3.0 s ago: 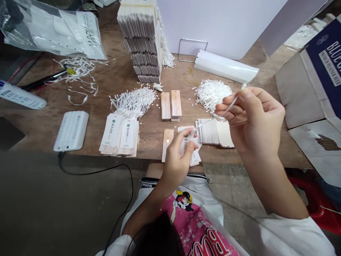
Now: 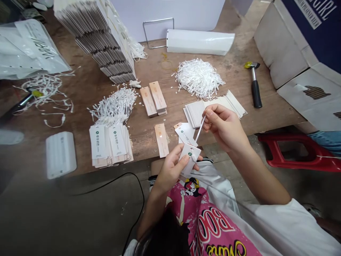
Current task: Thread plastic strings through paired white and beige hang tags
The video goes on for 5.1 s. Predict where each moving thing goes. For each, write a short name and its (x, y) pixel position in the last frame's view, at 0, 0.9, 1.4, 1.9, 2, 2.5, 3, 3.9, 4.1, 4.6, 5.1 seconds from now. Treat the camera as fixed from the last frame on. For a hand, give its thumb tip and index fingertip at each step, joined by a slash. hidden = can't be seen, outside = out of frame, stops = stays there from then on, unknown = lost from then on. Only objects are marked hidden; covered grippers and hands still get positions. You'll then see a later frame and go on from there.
paired white and beige hang tags: (189, 158) (185, 154) (183, 154) (183, 153) (183, 153) (182, 151) (185, 152) (184, 157) (178, 155) (183, 157) (184, 158)
white plastic string: (200, 129) (196, 132) (200, 129) (204, 131) (205, 132) (205, 135) (205, 141) (204, 145) (200, 145) (189, 158) (191, 161)
left hand: (192, 154)/(194, 150) (189, 152)/(190, 152) (186, 156)/(181, 147) (185, 153)/(184, 151) (184, 153)/(183, 151) (183, 152)/(183, 154) (182, 152)/(182, 158) (181, 153)/(179, 161) (177, 152)/(175, 160) (188, 157)/(184, 166) (195, 159)/(187, 167)
right hand: (205, 110)/(206, 114) (204, 114)/(205, 116) (211, 110)/(211, 113) (217, 113)/(220, 117) (218, 113)/(221, 117) (225, 114)/(227, 119) (229, 119)/(233, 130) (235, 129)/(231, 131) (221, 136)/(224, 131) (192, 162)/(195, 157) (190, 163)/(195, 159)

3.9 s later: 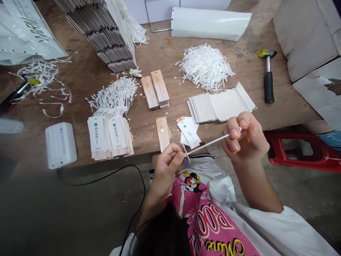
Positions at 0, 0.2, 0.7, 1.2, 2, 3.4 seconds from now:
paired white and beige hang tags: (186, 154) (181, 152) (186, 154) (186, 154) (195, 163) (131, 149)
white plastic string: (210, 143) (205, 143) (192, 156) (194, 158) (210, 166) (117, 99)
left hand: (183, 150)/(181, 158) (179, 149)/(177, 157) (191, 155)/(186, 163) (199, 157)/(189, 164) (195, 159)/(201, 150) (132, 166)/(137, 171)
right hand: (250, 126)/(243, 129) (231, 134)/(234, 128) (195, 161)/(200, 155) (193, 161)/(199, 157) (207, 157)/(205, 157) (99, 65)/(110, 82)

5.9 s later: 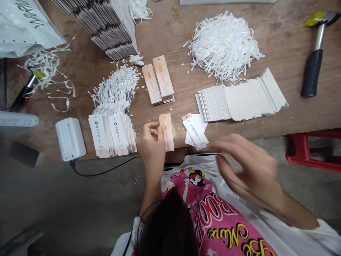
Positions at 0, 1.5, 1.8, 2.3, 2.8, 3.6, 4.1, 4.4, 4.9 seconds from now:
paired white and beige hang tags: (195, 132) (172, 152) (172, 151) (169, 153) (157, 135) (181, 138) (148, 162) (148, 171) (147, 166)
white plastic string: hidden hidden hidden (231, 37) hidden (191, 127) (218, 170) (212, 206) (218, 204)
left hand: (160, 127)/(157, 126) (166, 146)/(163, 140) (165, 145)/(166, 140) (162, 148)/(154, 135) (151, 139)/(161, 130) (187, 148)/(193, 145) (157, 160)/(156, 159) (155, 163)/(158, 162) (157, 158)/(160, 158)
right hand: (208, 156)/(205, 145) (215, 73)/(214, 79) (212, 72)/(211, 78) (244, 9)/(246, 15) unknown

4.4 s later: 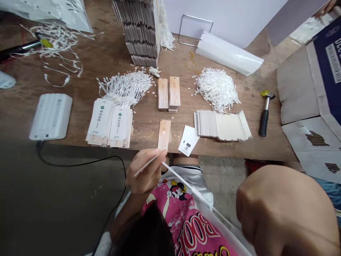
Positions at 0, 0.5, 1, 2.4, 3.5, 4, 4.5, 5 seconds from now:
paired white and beige hang tags: (149, 163) (148, 159) (159, 150) (174, 172) (181, 165) (185, 164) (188, 165) (190, 167)
white plastic string: (202, 198) (200, 210) hidden (176, 188) (189, 165) (191, 164) (192, 166) (194, 166)
left hand: (159, 154)/(166, 152) (161, 151)/(165, 151) (166, 155)/(167, 154) (175, 185)/(173, 190) (184, 166)/(182, 167) (184, 167)/(188, 161) (185, 168)/(190, 164) (183, 171)/(195, 166)

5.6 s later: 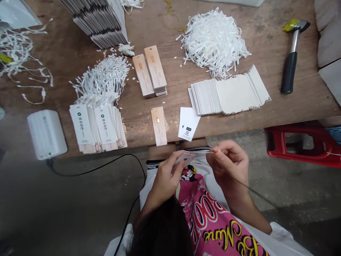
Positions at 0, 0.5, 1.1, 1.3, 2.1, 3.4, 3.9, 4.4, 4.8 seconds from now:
paired white and beige hang tags: (184, 156) (180, 156) (179, 158) (179, 157) (179, 156) hidden (161, 138) (158, 153) (111, 139)
white plastic string: (201, 151) (194, 147) (195, 144) (196, 141) (188, 143) hidden (198, 172) (161, 114) (59, 87)
left hand: (183, 161)/(187, 153) (183, 157)/(184, 150) (184, 157)/(186, 160) (184, 156)/(186, 160) (187, 156)/(187, 160) (184, 111)/(182, 104) (166, 136)/(174, 140) (154, 153)/(156, 143) (106, 157)/(108, 147)
right hand: (213, 151)/(214, 152) (192, 158)/(193, 151) (191, 157)/(194, 156) (193, 154)/(195, 154) (188, 152)/(190, 154) (151, 105)/(151, 92) (227, 208)/(212, 194) (199, 18)/(196, 8) (78, 29)/(76, 28)

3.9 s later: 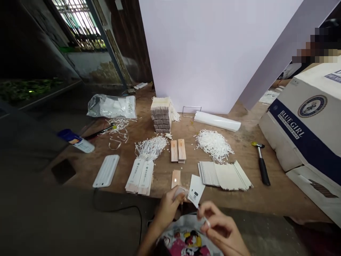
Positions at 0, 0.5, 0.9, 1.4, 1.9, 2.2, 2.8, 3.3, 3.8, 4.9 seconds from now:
paired white and beige hang tags: (181, 193) (177, 203) (148, 184) (147, 173) (124, 151) (143, 160) (144, 171) (143, 169) (144, 169) (152, 171)
white plastic string: (201, 213) (191, 179) (158, 160) (149, 149) (133, 147) (131, 145) (150, 152) (147, 149) (149, 151) hidden
left hand: (186, 191)/(188, 198) (177, 201)/(177, 196) (144, 197)/(146, 190) (141, 193)/(144, 187) (153, 181)/(139, 171) (156, 166)/(158, 162) (142, 182)/(146, 178) (146, 184)/(151, 177) (156, 185)/(156, 174) (180, 184)/(178, 181)
right hand: (211, 224)/(208, 227) (202, 157)/(202, 153) (166, 142)/(165, 141) (152, 138)/(149, 138) (140, 144)/(133, 143) (141, 133)/(137, 132) (153, 139)/(151, 139) (149, 138)/(147, 136) (166, 135)/(163, 128) (210, 194)/(210, 194)

